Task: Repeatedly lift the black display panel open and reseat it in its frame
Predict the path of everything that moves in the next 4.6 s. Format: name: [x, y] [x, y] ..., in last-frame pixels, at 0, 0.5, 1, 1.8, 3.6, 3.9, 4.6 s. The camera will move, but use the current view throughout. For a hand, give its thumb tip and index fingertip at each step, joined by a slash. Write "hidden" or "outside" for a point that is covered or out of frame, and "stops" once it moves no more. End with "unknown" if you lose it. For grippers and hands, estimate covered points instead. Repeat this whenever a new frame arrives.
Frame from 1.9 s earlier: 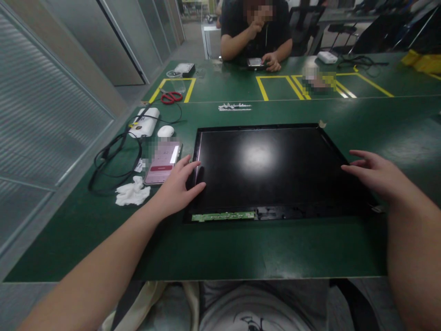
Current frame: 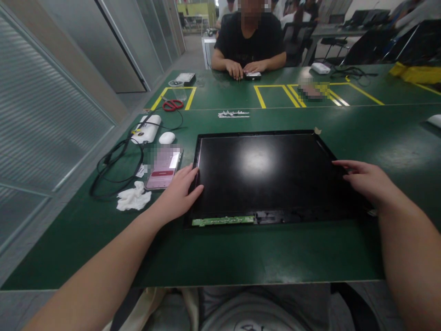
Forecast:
black display panel: [269, 173] [269, 170] [266, 167] [265, 167] [324, 141] [367, 127] [404, 141]
left hand: [203, 185]/[201, 170] [197, 177]/[197, 156] [195, 174]/[190, 158] [204, 174]/[204, 158] [196, 174]/[208, 164] [204, 182]/[212, 171] [207, 185]/[214, 176]
right hand: [342, 177]/[330, 164] [339, 172]/[334, 162] [336, 172]/[331, 164] [331, 172]/[327, 166] unknown

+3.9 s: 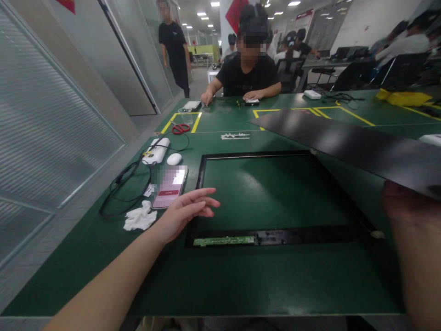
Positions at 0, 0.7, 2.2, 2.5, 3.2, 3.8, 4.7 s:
black display panel: [358, 149] [396, 162] [306, 173] [285, 157] [284, 152] [281, 165] [271, 170]
left hand: [208, 202]/[216, 191] [211, 206]/[218, 196] [205, 201]/[207, 179] [198, 196]/[192, 171] [203, 199]/[193, 174] [208, 205]/[191, 186] [208, 204]/[193, 187]
right hand: outside/[404, 144] [419, 178]/[415, 160] unknown

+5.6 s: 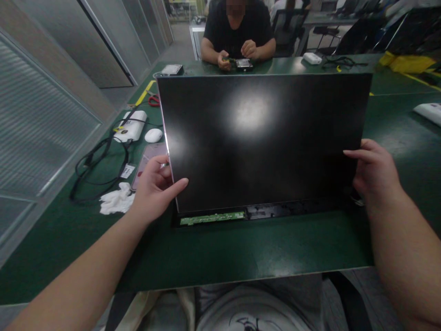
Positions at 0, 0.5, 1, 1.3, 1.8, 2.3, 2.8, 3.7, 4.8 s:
black display panel: [263, 143] [263, 147] [260, 154] [261, 153] stops
left hand: [192, 181]/[175, 162] [192, 181]/[178, 163] [196, 182]/[185, 164] [197, 182]/[186, 164] [198, 182]/[188, 165] [198, 182]/[189, 165] [197, 182]/[190, 165] [197, 182]/[188, 165] [190, 180]/[184, 152]
right hand: [340, 154]/[349, 146] [329, 157]/[341, 145] [323, 157]/[332, 142] [323, 158]/[333, 141] [321, 158]/[332, 142] [321, 158]/[332, 141] [321, 158]/[331, 141] [323, 158]/[334, 140] [327, 158]/[333, 139]

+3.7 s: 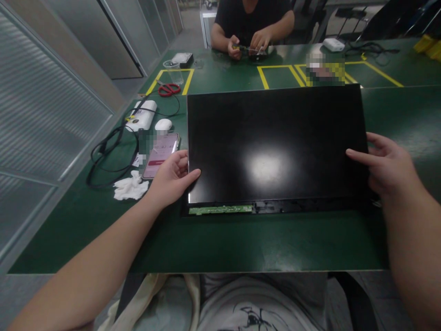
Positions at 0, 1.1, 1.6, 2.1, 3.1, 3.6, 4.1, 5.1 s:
black display panel: [275, 144] [275, 144] [272, 147] [271, 149] [270, 151] [268, 153] [269, 156] [270, 160]
left hand: [206, 173]/[197, 156] [199, 171]/[193, 142] unknown

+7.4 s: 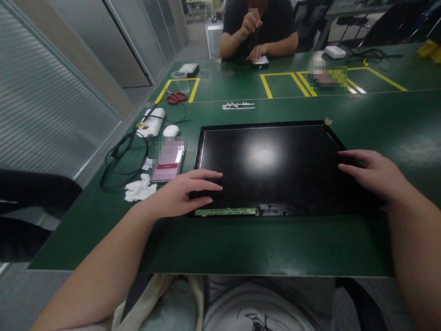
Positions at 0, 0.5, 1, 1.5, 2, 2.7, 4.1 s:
black display panel: [272, 165] [272, 165] [272, 165] [272, 165] [272, 165] [273, 164] [284, 166]
black monitor frame with green circuit board: [278, 210] [278, 210] [278, 210] [278, 210] [278, 210] [278, 210] [296, 212]
left hand: [211, 197]/[223, 191] [206, 203]/[213, 197] [209, 202]/[219, 196] [209, 201]/[220, 195] [209, 201]/[221, 195] [210, 185]/[212, 167] [210, 184]/[207, 149]

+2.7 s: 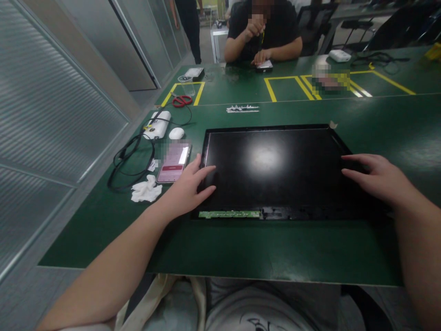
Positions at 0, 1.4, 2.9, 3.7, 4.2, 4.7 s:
black display panel: [277, 167] [288, 170] [285, 165] stops
black monitor frame with green circuit board: [283, 214] [301, 216] [297, 213] stops
left hand: [214, 187]/[216, 169] [214, 186]/[212, 151] [216, 185]/[207, 162] [214, 179]/[209, 164] [215, 177]/[210, 165] [219, 181]/[216, 171]

